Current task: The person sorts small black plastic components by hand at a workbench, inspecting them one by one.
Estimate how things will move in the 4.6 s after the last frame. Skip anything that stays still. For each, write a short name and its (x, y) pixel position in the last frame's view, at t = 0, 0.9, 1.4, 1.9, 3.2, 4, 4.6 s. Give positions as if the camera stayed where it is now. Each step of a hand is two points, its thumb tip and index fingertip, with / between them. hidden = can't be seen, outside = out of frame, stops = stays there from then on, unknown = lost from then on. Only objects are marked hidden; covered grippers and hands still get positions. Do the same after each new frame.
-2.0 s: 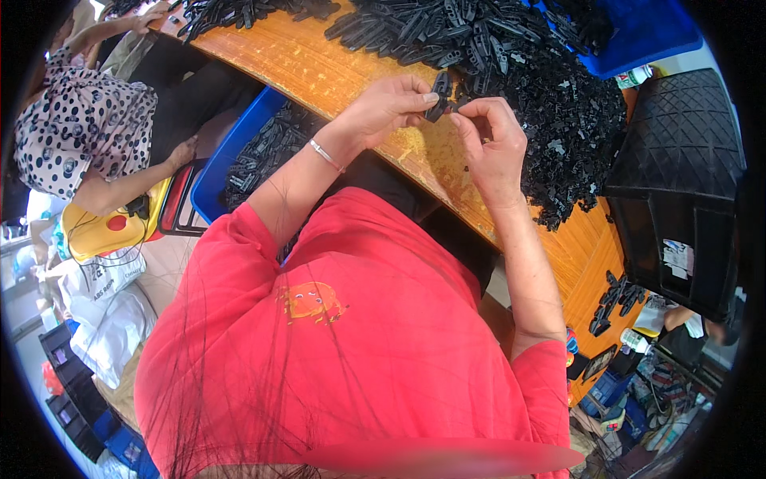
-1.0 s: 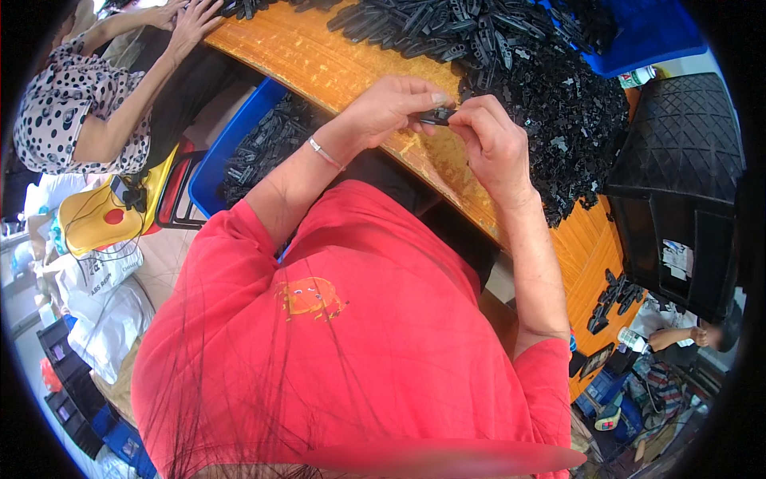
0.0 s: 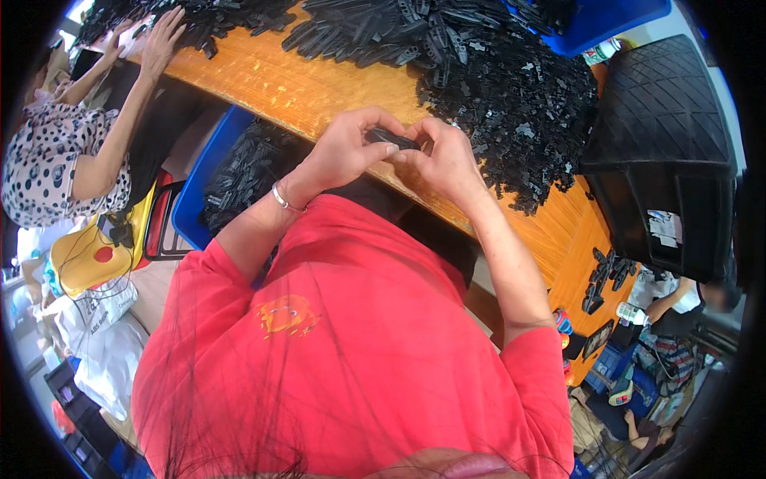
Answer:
long black plastic shell: hidden hidden (390, 87) (373, 71) hidden hidden hidden
long black plastic shell: hidden hidden hidden hidden hidden (358, 70) (386, 91)
small black plastic clip: hidden hidden hidden hidden (434, 111) (401, 125) (399, 95)
left hand: (390, 148)/(398, 134) (419, 78)/(425, 63) (384, 93)/(395, 78) (379, 84)/(379, 73) (286, 129)/(296, 109) (356, 77)/(355, 63) (381, 91)/(399, 94)
right hand: (393, 157)/(409, 142) (445, 114)/(444, 105) (430, 124)/(435, 119) (442, 135)/(437, 123) (436, 119)/(440, 115) (408, 134)/(412, 130) (403, 97)/(408, 93)

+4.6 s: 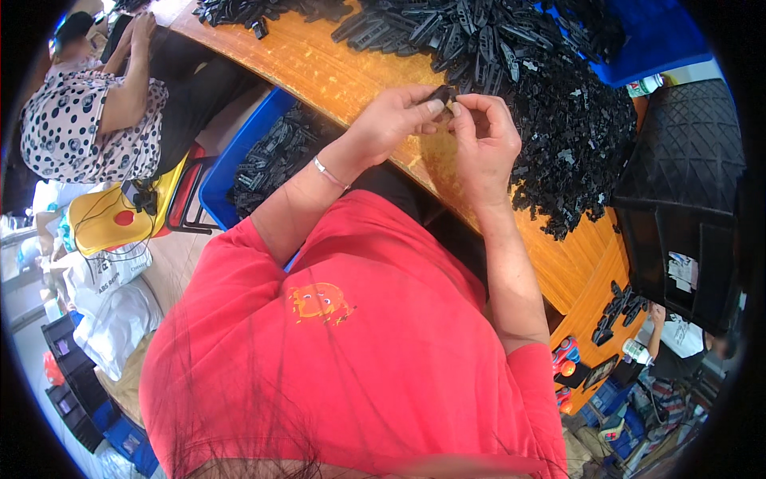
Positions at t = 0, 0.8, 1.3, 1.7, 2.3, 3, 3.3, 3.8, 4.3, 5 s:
long black plastic shell: (438, 98) (427, 106) (432, 107) (432, 112) (430, 116) (427, 115) (424, 114) hidden hidden hidden
small black plastic clip: hidden hidden hidden hidden hidden hidden hidden hidden (430, 99) (426, 69)
left hand: (433, 97)/(449, 102) (427, 83)/(439, 89) (425, 102)/(444, 86) (427, 114)/(434, 87) (431, 126)/(435, 94) (428, 122)/(432, 90) (427, 132)/(431, 96) (326, 137)/(338, 124) (374, 43)/(371, 28) (403, 70)/(409, 52)
right hand: (455, 106)/(460, 103) (449, 118)/(451, 110) (453, 114)/(458, 108) (445, 119)/(450, 114) (439, 131)/(445, 126) (440, 134)/(446, 125) (429, 136)/(442, 124) (388, 147)/(400, 143) (445, 103)/(441, 96) (431, 85)/(438, 75)

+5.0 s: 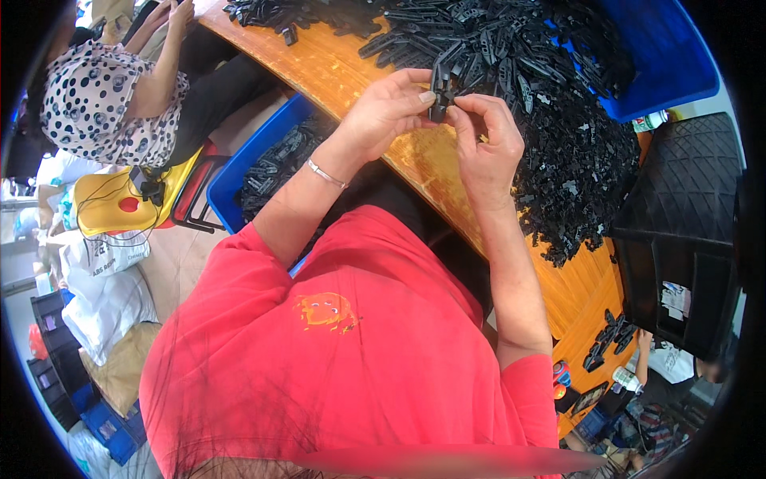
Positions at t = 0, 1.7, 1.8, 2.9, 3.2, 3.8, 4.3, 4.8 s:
long black plastic shell: (439, 96) (416, 140) (414, 142) hidden hidden hidden hidden hidden
long black plastic shell: hidden hidden hidden hidden hidden (412, 79) (434, 93) (448, 105)
small black plastic clip: hidden hidden hidden (462, 144) (456, 138) (450, 145) (458, 110) (459, 106)
left hand: (427, 95)/(434, 77) (415, 146)/(425, 128) (410, 149)/(420, 129) (408, 69)/(404, 57) (407, 85)/(397, 80) (412, 89)/(403, 78) (423, 93)/(430, 89) (441, 105)/(456, 87)
right hand: (452, 111)/(461, 103) (418, 155)/(433, 144) (411, 158)/(428, 147) (466, 150)/(471, 145) (459, 145)/(468, 142) (452, 155)/(461, 150) (459, 122)/(468, 119) (461, 118)/(469, 115)

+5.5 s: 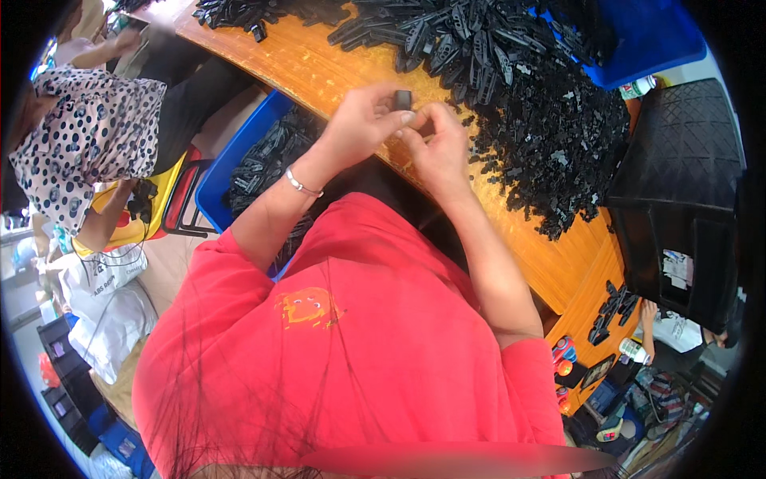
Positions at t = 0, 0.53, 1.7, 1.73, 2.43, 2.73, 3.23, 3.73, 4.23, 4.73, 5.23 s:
long black plastic shell: (403, 102) (314, 120) hidden hidden hidden hidden hidden hidden hidden hidden hidden
long black plastic shell: hidden hidden hidden hidden (396, 64) (433, 87) (437, 99) (429, 113) (380, 159) hidden hidden
small black plastic clip: hidden hidden hidden hidden (438, 102) (451, 90) (444, 105) hidden hidden hidden hidden
small black plastic clip: hidden hidden hidden hidden hidden hidden hidden hidden hidden (445, 151) (422, 143)
left hand: (409, 121)/(412, 100) (317, 123)/(326, 108) (368, 59)/(378, 41) (376, 55)/(386, 37) (390, 55)/(400, 49) (423, 69)/(439, 62) (439, 73)/(450, 86) (438, 111)/(446, 112) (370, 162)/(379, 149) (359, 85)/(371, 70) (376, 76)/(374, 66)
right hand: (394, 129)/(416, 128) (408, 137)/(419, 134) (457, 127)/(445, 118) (457, 129)/(445, 120) (443, 112)/(452, 108) (458, 98)/(468, 93) (459, 113)/(461, 108) (449, 130)/(455, 122) (383, 176)/(395, 165) (453, 154)/(452, 147) (421, 148)/(434, 141)

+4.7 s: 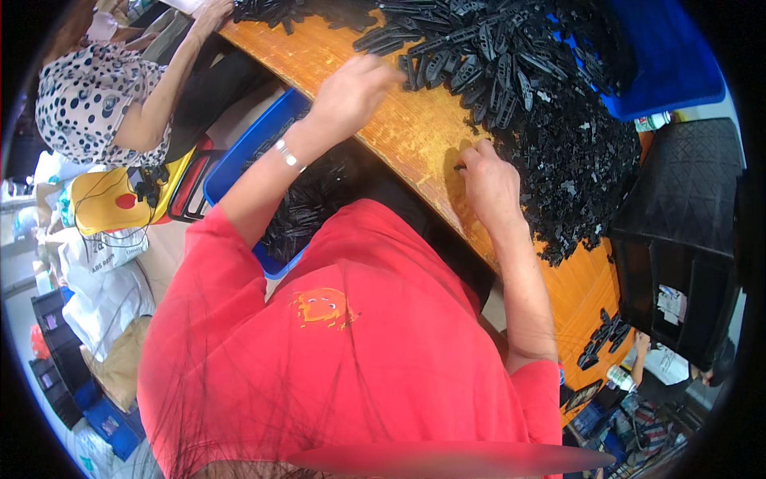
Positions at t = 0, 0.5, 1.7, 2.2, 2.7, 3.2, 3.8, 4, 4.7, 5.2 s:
long black plastic shell: hidden (408, 75) (442, 114) (406, 134) hidden hidden hidden hidden hidden hidden
small black plastic clip: (460, 168) (439, 158) (451, 117) hidden hidden hidden hidden hidden hidden hidden
long black plastic shell: hidden hidden hidden hidden hidden hidden (411, 89) (404, 96) (436, 121) (432, 129)
left hand: (381, 94)/(395, 80) (398, 86)/(398, 76) (436, 116)/(440, 98) (408, 148)/(416, 129) (360, 71)/(359, 55) (387, 67)/(384, 59) (412, 97)/(402, 84) (403, 105)/(401, 90) (445, 139)/(453, 116) (438, 145)/(448, 129)
right hand: (467, 171)/(467, 165) (436, 163)/(450, 158) (448, 128)/(456, 127) (397, 161)/(417, 160) (487, 152)/(486, 149) (454, 143)/(468, 140) (421, 163)/(439, 166) (428, 155)/(445, 156) (456, 139)/(467, 136) (450, 144)/(454, 141)

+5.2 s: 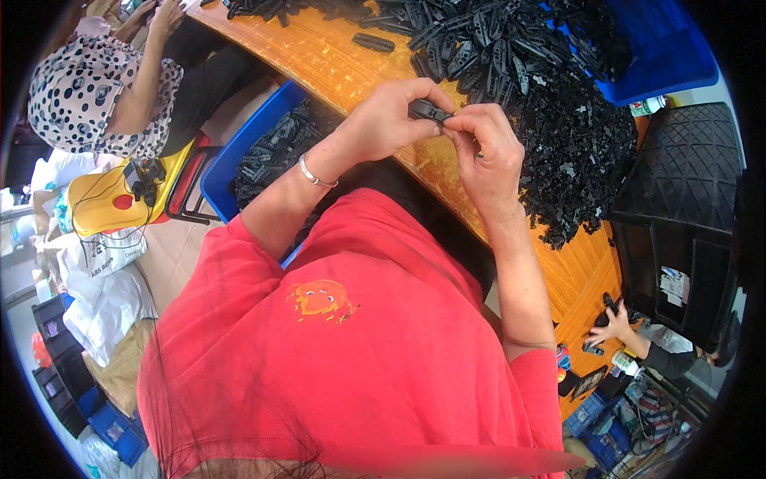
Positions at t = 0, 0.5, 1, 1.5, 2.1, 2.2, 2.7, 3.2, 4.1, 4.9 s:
long black plastic shell: (373, 42) (373, 42) (373, 42) (377, 44) (436, 87) (438, 88) (436, 90) (430, 94) hidden hidden
long black plastic shell: (431, 113) (428, 136) hidden hidden hidden hidden hidden hidden hidden hidden
small black plastic clip: hidden hidden hidden (466, 120) (450, 87) (450, 86) hidden hidden hidden hidden
long black plastic shell: hidden hidden hidden hidden hidden hidden hidden hidden (424, 75) (429, 95)
small black plastic clip: hidden hidden hidden hidden hidden hidden hidden hidden (476, 165) (458, 164)
left hand: (437, 129)/(447, 113) (425, 144)/(435, 130) (327, 132)/(331, 127) (373, 52)/(379, 37) (427, 85)/(436, 71) (429, 86)/(438, 70) (430, 92)/(432, 67) (431, 105)/(439, 76) (403, 87)/(415, 75) (415, 101)/(419, 85)
right hand: (449, 127)/(454, 122) (424, 153)/(437, 138) (460, 131)/(467, 122) (469, 123)/(476, 119) (454, 97)/(463, 93) (455, 99)/(462, 94) (448, 103)/(454, 98) (431, 116)/(442, 113) (486, 170)/(482, 162) (464, 170)/(460, 157)

